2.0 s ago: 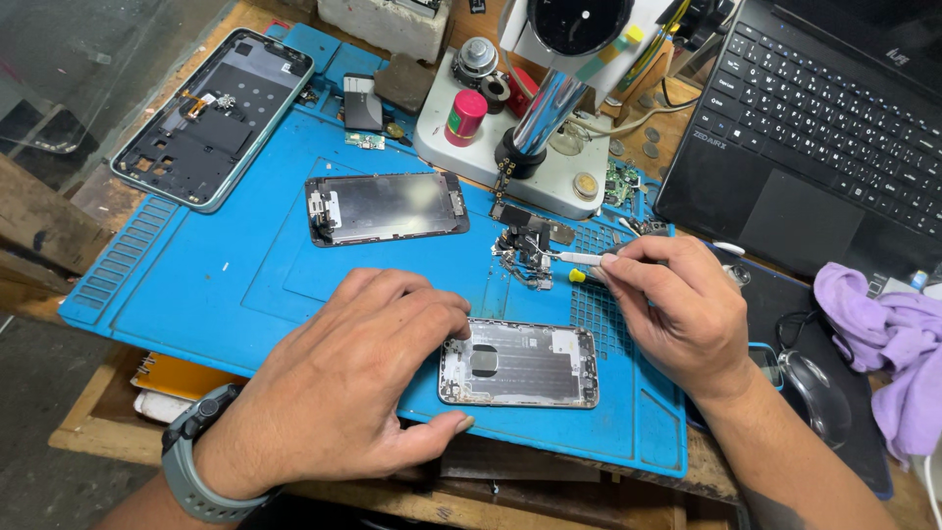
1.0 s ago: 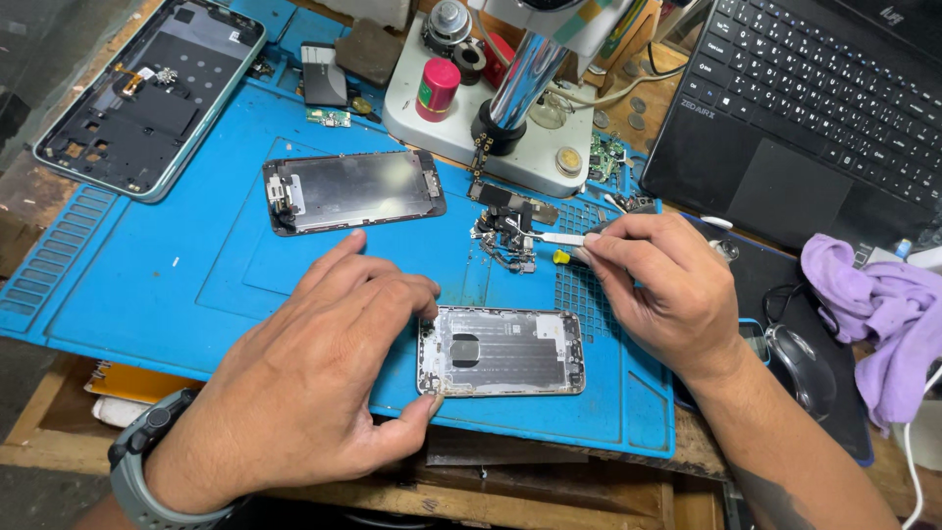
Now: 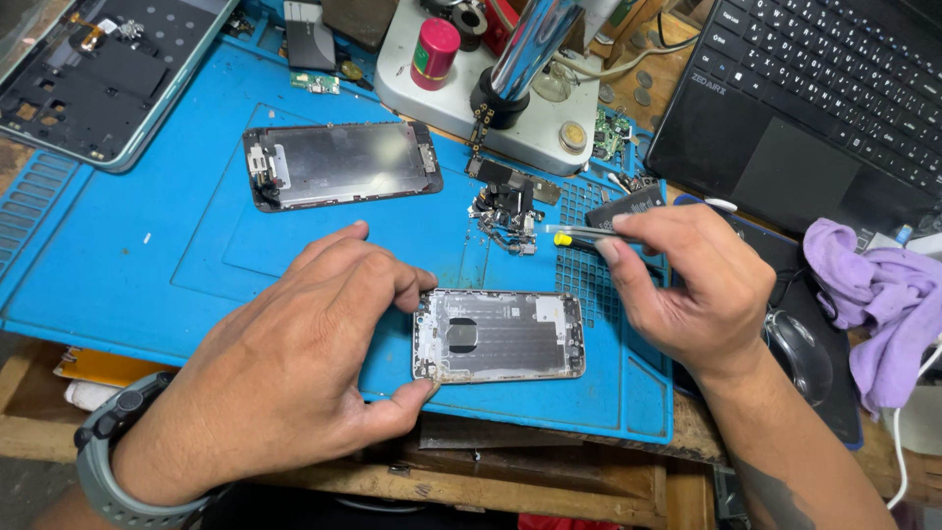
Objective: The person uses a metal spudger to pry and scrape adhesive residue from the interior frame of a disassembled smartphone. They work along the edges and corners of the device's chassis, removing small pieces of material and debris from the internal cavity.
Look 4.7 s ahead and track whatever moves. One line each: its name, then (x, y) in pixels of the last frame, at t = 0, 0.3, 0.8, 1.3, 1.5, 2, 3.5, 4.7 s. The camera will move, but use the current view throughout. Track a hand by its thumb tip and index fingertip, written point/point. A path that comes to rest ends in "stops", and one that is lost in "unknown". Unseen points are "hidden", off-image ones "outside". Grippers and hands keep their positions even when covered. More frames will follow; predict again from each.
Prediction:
silver phone chassis: (499, 336) (499, 319) (495, 308) (490, 304) (487, 302) (476, 300) (483, 306) (479, 298)
metal tweezers: (598, 231) (558, 324) (532, 329) (530, 324) (531, 326) (530, 330) (581, 204) (521, 327)
left hand: (431, 387)/(404, 301) (429, 382)/(410, 301) (421, 382)/(439, 310) (422, 387)/(436, 317) (423, 390)/(431, 315) (426, 391)/(425, 298) (421, 391)/(445, 269) (416, 379)/(448, 273)
right hand: (604, 236)/(624, 224) (574, 316)/(595, 297) (546, 330)/(563, 309) (542, 327)/(560, 303) (540, 330)/(558, 306) (542, 328)/(558, 313) (589, 216)/(610, 208) (531, 325)/(545, 306)

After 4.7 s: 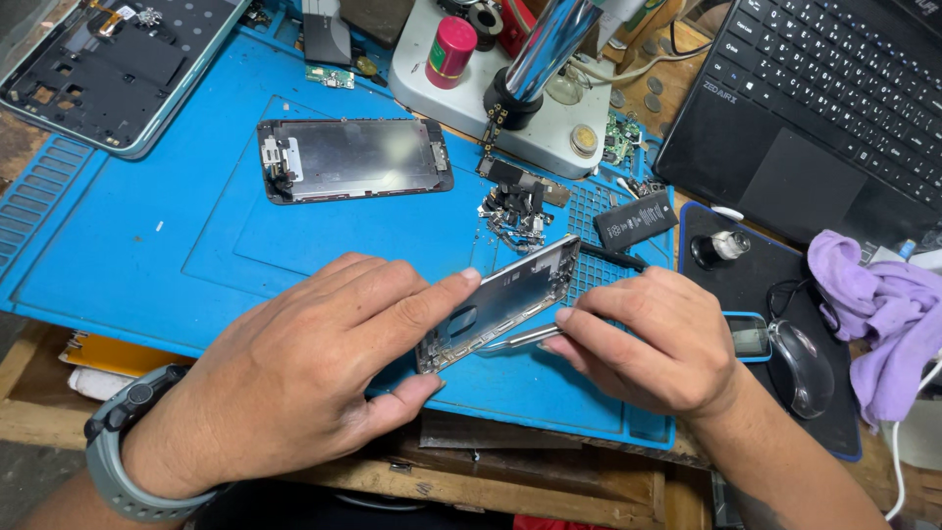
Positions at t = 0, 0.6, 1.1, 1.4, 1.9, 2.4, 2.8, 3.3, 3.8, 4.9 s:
metal tweezers: (536, 334) (526, 337) (525, 338) (528, 332) (631, 230) (590, 208) (597, 256) (507, 334) (513, 324) (504, 331)
left hand: (428, 384)/(468, 278) (426, 389)/(464, 272) (429, 390)/(464, 269) (426, 389)/(464, 271) (431, 393)/(459, 264) stops
right hand: (546, 332)/(563, 314) (533, 332)/(552, 316) (538, 340)/(552, 323) (541, 336)/(554, 317) (626, 239)/(655, 233) (598, 218)/(623, 203) (605, 261)/(621, 248) (526, 340)/(539, 319) (529, 332)/(538, 311) (520, 340)/(530, 319)

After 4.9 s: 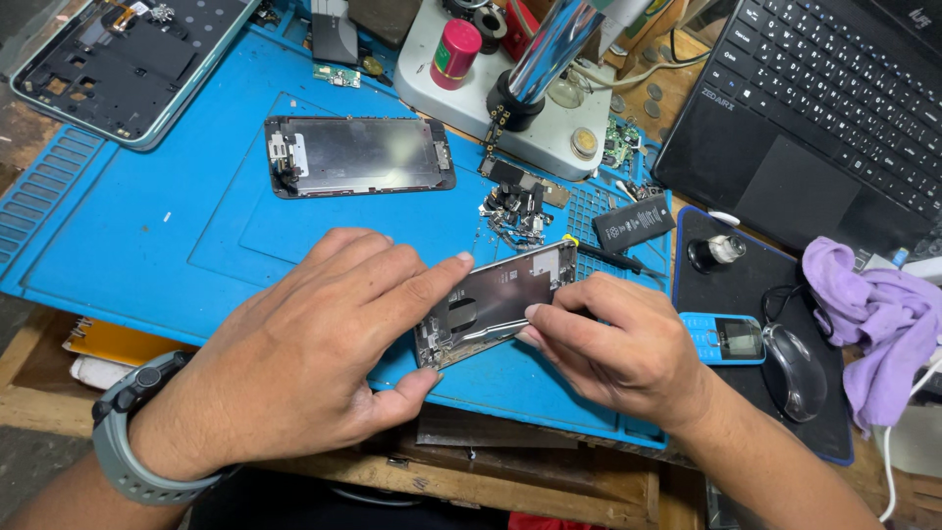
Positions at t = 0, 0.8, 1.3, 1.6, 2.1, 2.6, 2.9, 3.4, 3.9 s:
metal tweezers: (508, 327) (507, 331) (510, 332) (504, 335) (510, 335) (518, 332) (553, 308) (614, 298) (608, 303)
left hand: (426, 384)/(463, 260) (429, 386)/(464, 260) (428, 386)/(463, 261) (430, 389)/(467, 260) (429, 388)/(470, 263) (428, 387)/(468, 263) (430, 382)/(468, 260) (418, 367)/(483, 273) (425, 362)/(452, 252)
right hand: (523, 335)/(533, 315) (521, 338)/(527, 317) (527, 340)/(537, 321) (518, 346)/(530, 328) (524, 339)/(540, 327) (528, 333)/(549, 315) (570, 306)/(589, 283) (612, 299)/(640, 280) (605, 308)/(635, 286)

